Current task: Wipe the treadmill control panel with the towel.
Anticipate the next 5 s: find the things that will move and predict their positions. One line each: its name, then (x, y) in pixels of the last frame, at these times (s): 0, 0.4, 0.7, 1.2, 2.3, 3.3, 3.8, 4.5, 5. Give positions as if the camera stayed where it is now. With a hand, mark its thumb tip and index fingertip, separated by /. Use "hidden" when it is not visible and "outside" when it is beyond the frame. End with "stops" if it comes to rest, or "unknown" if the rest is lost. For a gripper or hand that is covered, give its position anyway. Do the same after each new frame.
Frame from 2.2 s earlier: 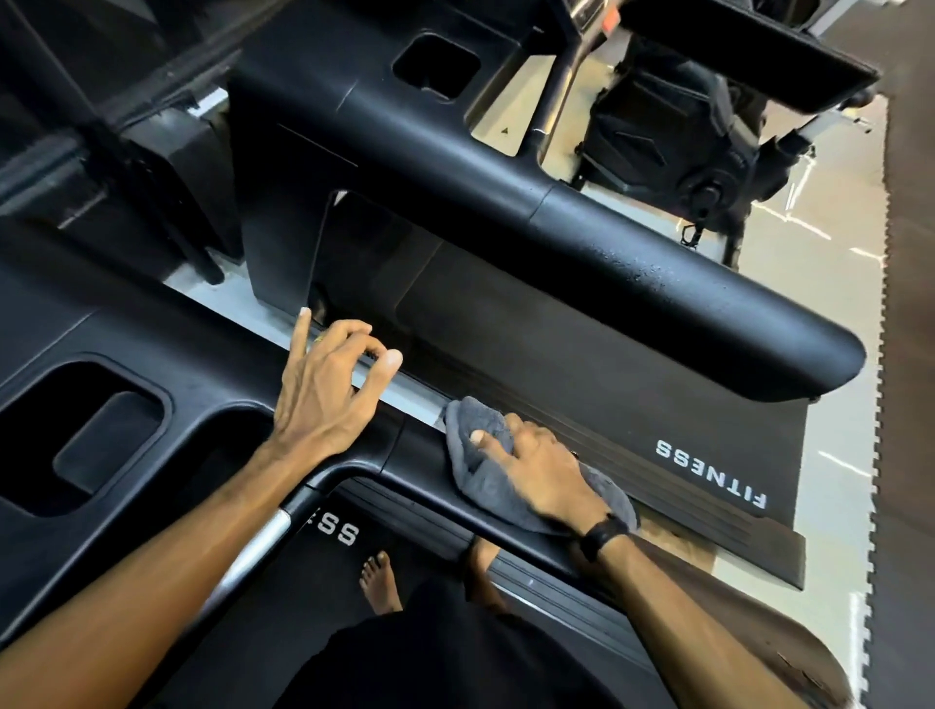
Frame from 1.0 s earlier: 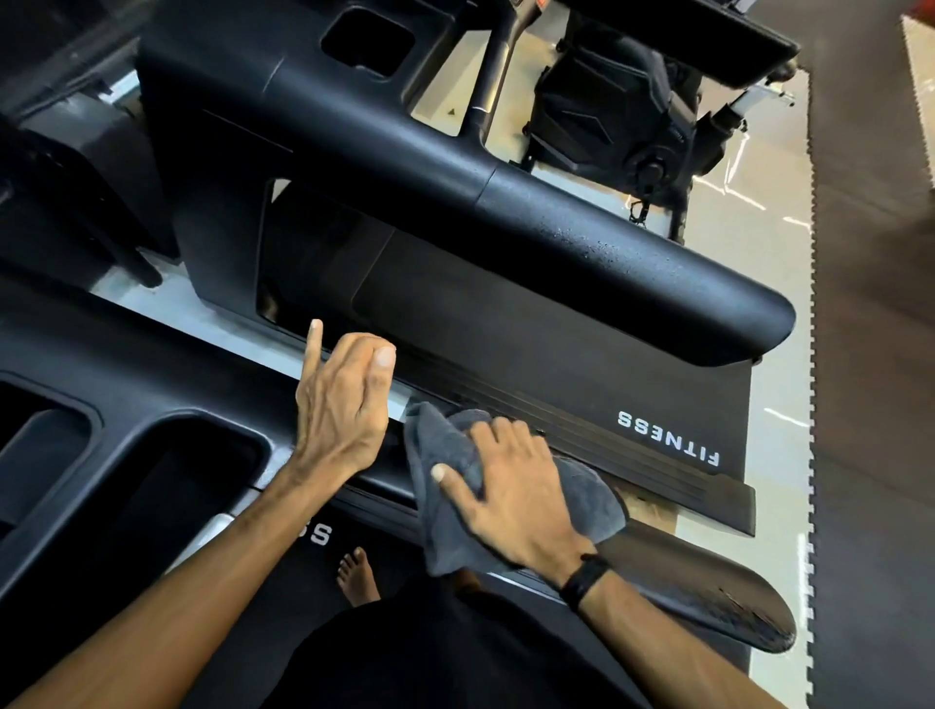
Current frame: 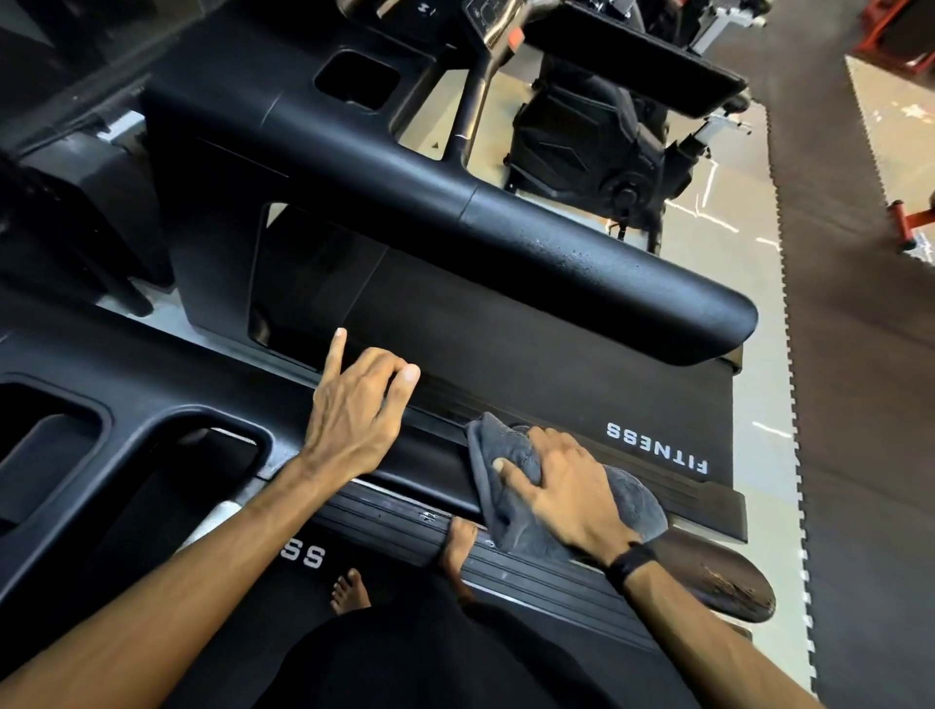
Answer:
grey towel: (544, 494) (450, 478) (470, 491) (603, 538) (652, 547) (736, 566) (634, 543) (709, 546) (687, 554)
left hand: (407, 361)/(403, 381) (406, 367)/(404, 383) (428, 374)/(423, 387) (515, 411)/(495, 417) (530, 423)/(500, 425) (575, 442)/(538, 434) (580, 443)/(542, 438) (580, 445)/(544, 442) (586, 441)/(559, 434)
right hand: (497, 458)/(519, 454) (387, 429)/(425, 433) (413, 465)/(451, 453) (563, 514)/(583, 498) (595, 501)/(621, 508) (715, 533)/(712, 531) (590, 504)/(605, 503) (687, 504)/(681, 515) (643, 529)/(667, 540)

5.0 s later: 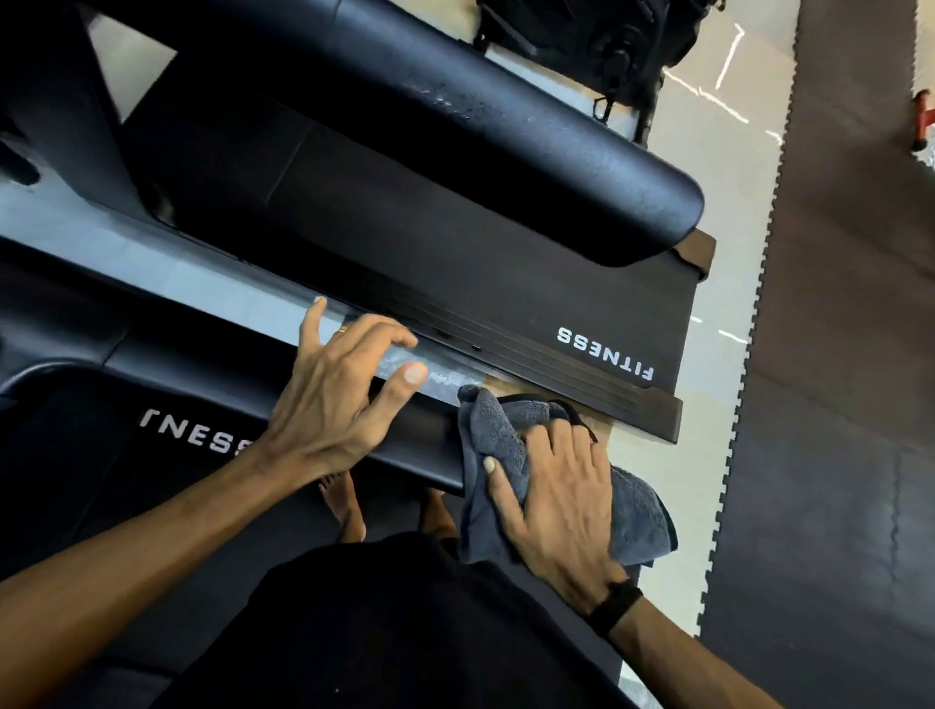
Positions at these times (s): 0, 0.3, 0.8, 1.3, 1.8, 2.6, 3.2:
grey towel: (544, 479) (442, 456) (260, 392) (294, 410) (473, 460) (573, 585) (519, 505)
left hand: (417, 356)/(411, 344) (338, 328)/(362, 321) (34, 378)/(84, 362) (197, 426)/(211, 422) (419, 509)/(414, 497) (641, 621)/(540, 564) (566, 473)/(479, 535)
right hand: (498, 453)/(530, 463) (362, 427)/(407, 429) (206, 438)/(204, 389) (293, 468)/(260, 417) (451, 509)/(434, 482) (636, 614)/(572, 514) (634, 495)/(589, 444)

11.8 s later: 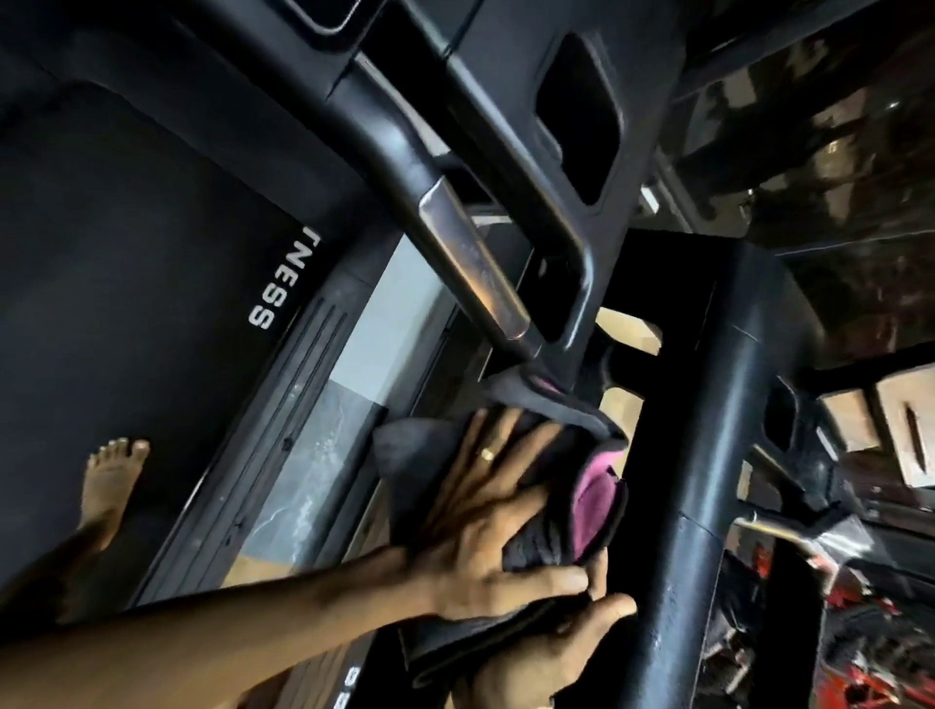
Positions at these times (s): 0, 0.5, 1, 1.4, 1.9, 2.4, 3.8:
grey towel: hidden (501, 443) (520, 443) (493, 365) (413, 261) (456, 321) (439, 316)

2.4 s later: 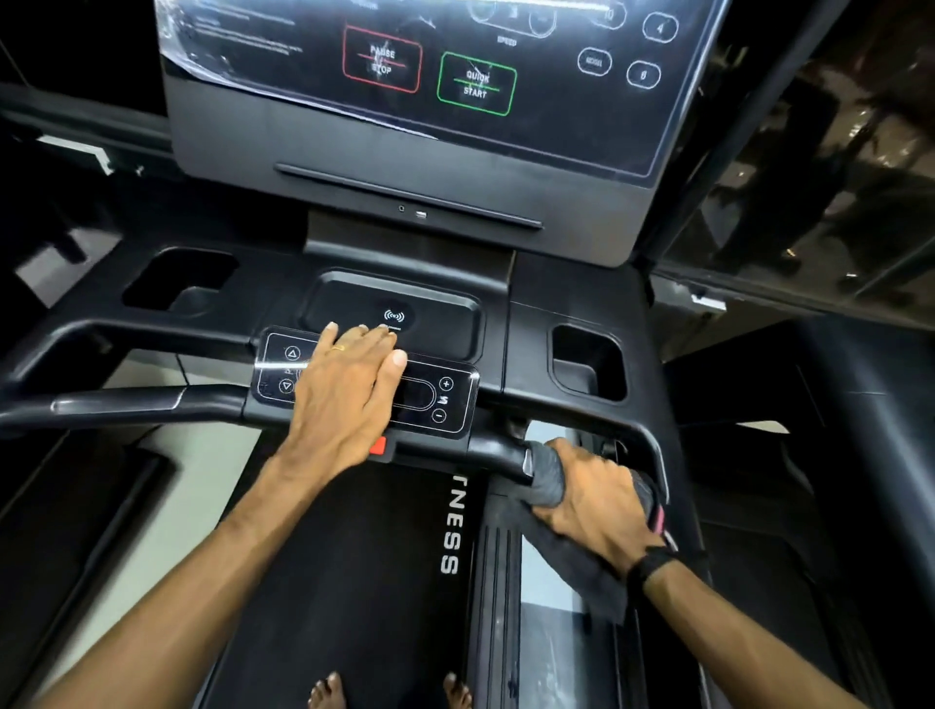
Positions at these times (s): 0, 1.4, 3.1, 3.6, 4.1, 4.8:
grey towel: (573, 519) (561, 522) (531, 476) (185, 407) (148, 471) (67, 452)
left hand: (393, 350)/(387, 336) (476, 369)/(454, 375) (255, 450)/(237, 372) outside outside outside
right hand: (523, 486)/(548, 455) (517, 491)/(538, 468) (638, 426)/(646, 405) (85, 393)/(162, 309) (127, 451)/(158, 412) (25, 450)/(52, 418)

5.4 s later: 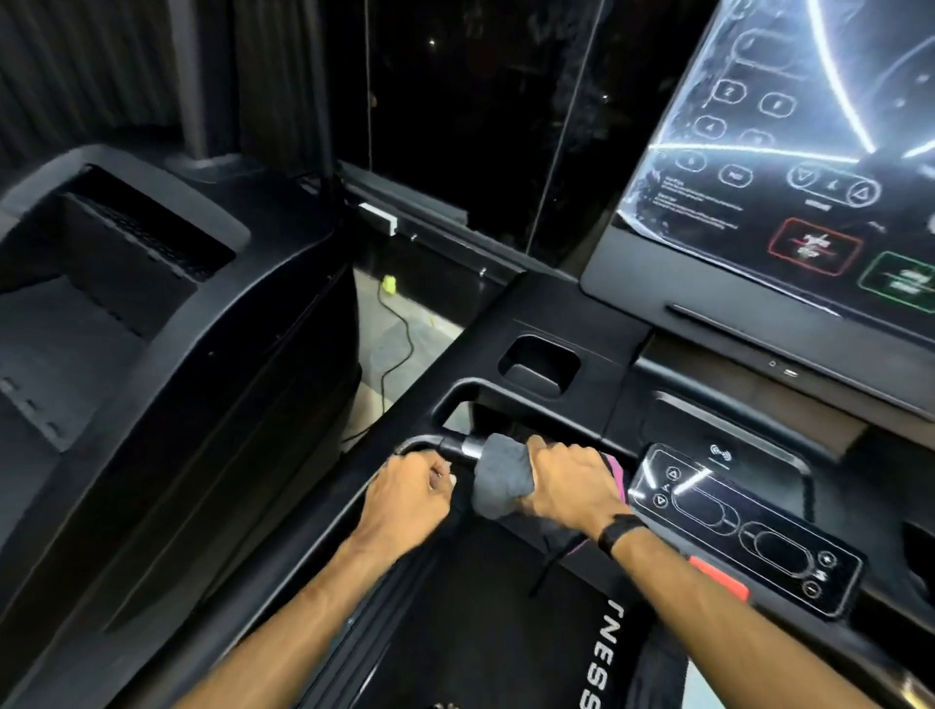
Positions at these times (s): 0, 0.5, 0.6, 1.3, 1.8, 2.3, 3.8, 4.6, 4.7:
grey towel: (526, 482) (568, 515) (579, 517) (549, 441) (491, 399) (399, 394) outside outside outside
left hand: (447, 476)/(447, 480) (534, 536)/(528, 503) (550, 532)/(542, 503) (559, 347)/(531, 368) (433, 345)/(417, 307) (323, 357)/(315, 335) (200, 628)/(214, 618) outside outside
right hand: (525, 486)/(536, 452) (594, 508)/(544, 460) (601, 491)/(546, 453) (622, 417)/(588, 420) (556, 395)/(580, 339) (465, 363)/(467, 342) outside outside outside

